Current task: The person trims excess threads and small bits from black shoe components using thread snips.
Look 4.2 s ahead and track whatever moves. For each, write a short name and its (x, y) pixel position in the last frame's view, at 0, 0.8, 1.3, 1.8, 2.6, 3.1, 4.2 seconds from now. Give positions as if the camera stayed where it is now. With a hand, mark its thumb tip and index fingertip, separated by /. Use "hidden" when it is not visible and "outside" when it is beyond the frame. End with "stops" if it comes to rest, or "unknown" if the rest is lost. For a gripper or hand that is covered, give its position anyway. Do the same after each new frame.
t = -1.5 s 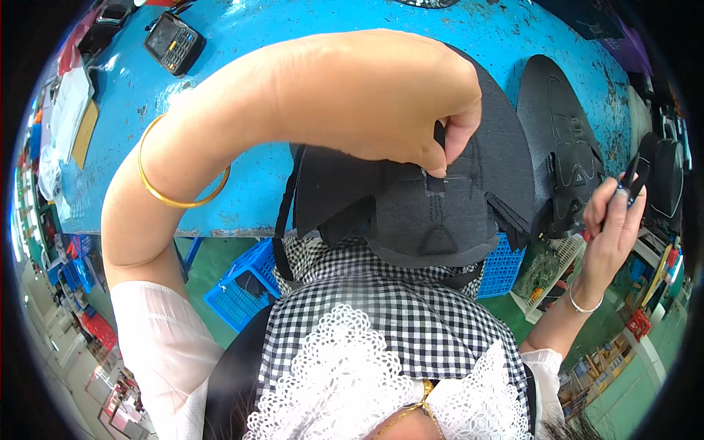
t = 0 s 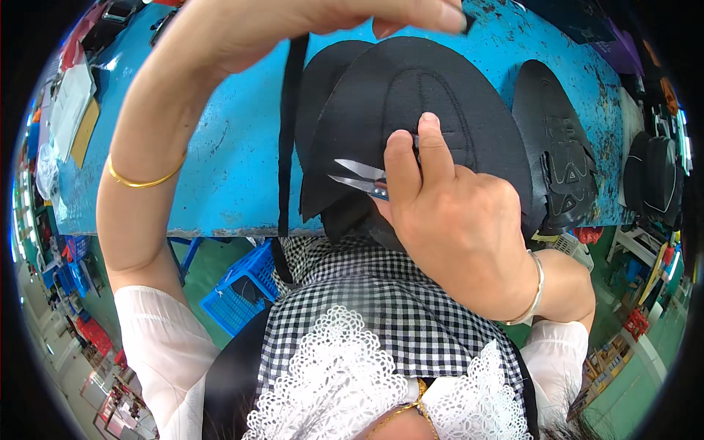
blue-handled thread snips: (368, 181) (621, 187) (490, 199) (485, 140) (384, 160) (630, 201) (485, 156)
long black webbing strap: (288, 121) (295, 184) (300, 175) (298, 180) (280, 122) (293, 204) (294, 207)
black shoe upper: hidden (420, 165) (420, 165) (420, 165) (421, 124) (556, 131) (556, 131)
left hand: (451, 15)/(442, 25) (441, 169)/(430, 154) (431, 130)/(409, 111) (435, 121)/(415, 107) outside (432, 167)/(425, 158) (428, 122)/(411, 109)
right hand: (414, 191)/(420, 149) (617, 188)/(612, 178) (481, 196)/(489, 187) (481, 153)/(497, 139) (434, 175)/(432, 131) (622, 195)/(616, 177) (471, 162)/(487, 146)

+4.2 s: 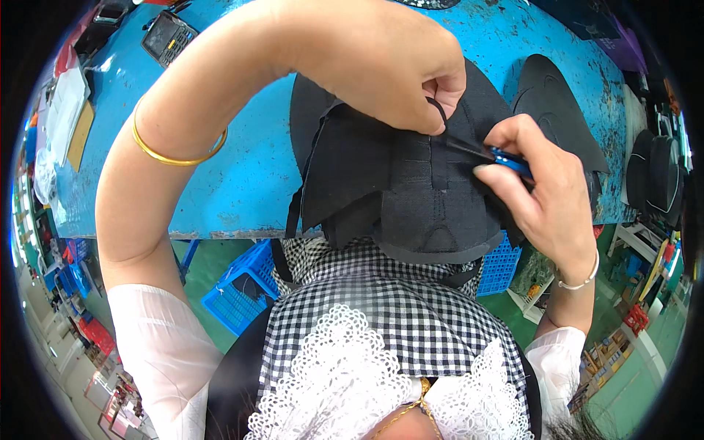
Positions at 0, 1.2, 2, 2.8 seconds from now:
blue-handled thread snips: (493, 155) (370, 196) (630, 220) hidden
long black webbing strap: (295, 207) (319, 121) (318, 198) (312, 197)
black shoe upper: (418, 170) (418, 170) (418, 170) (594, 135)
stack of black shoe uppers: (558, 130) (558, 130) (558, 130) (571, 151)
left hand: (435, 119)/(416, 105) (338, 20)/(355, 17) (342, 181)/(342, 180) (338, 178)/(338, 179)
right hand: (479, 161)/(495, 145) (426, 190)/(429, 152) (621, 206)/(614, 196) (547, 156)/(585, 109)

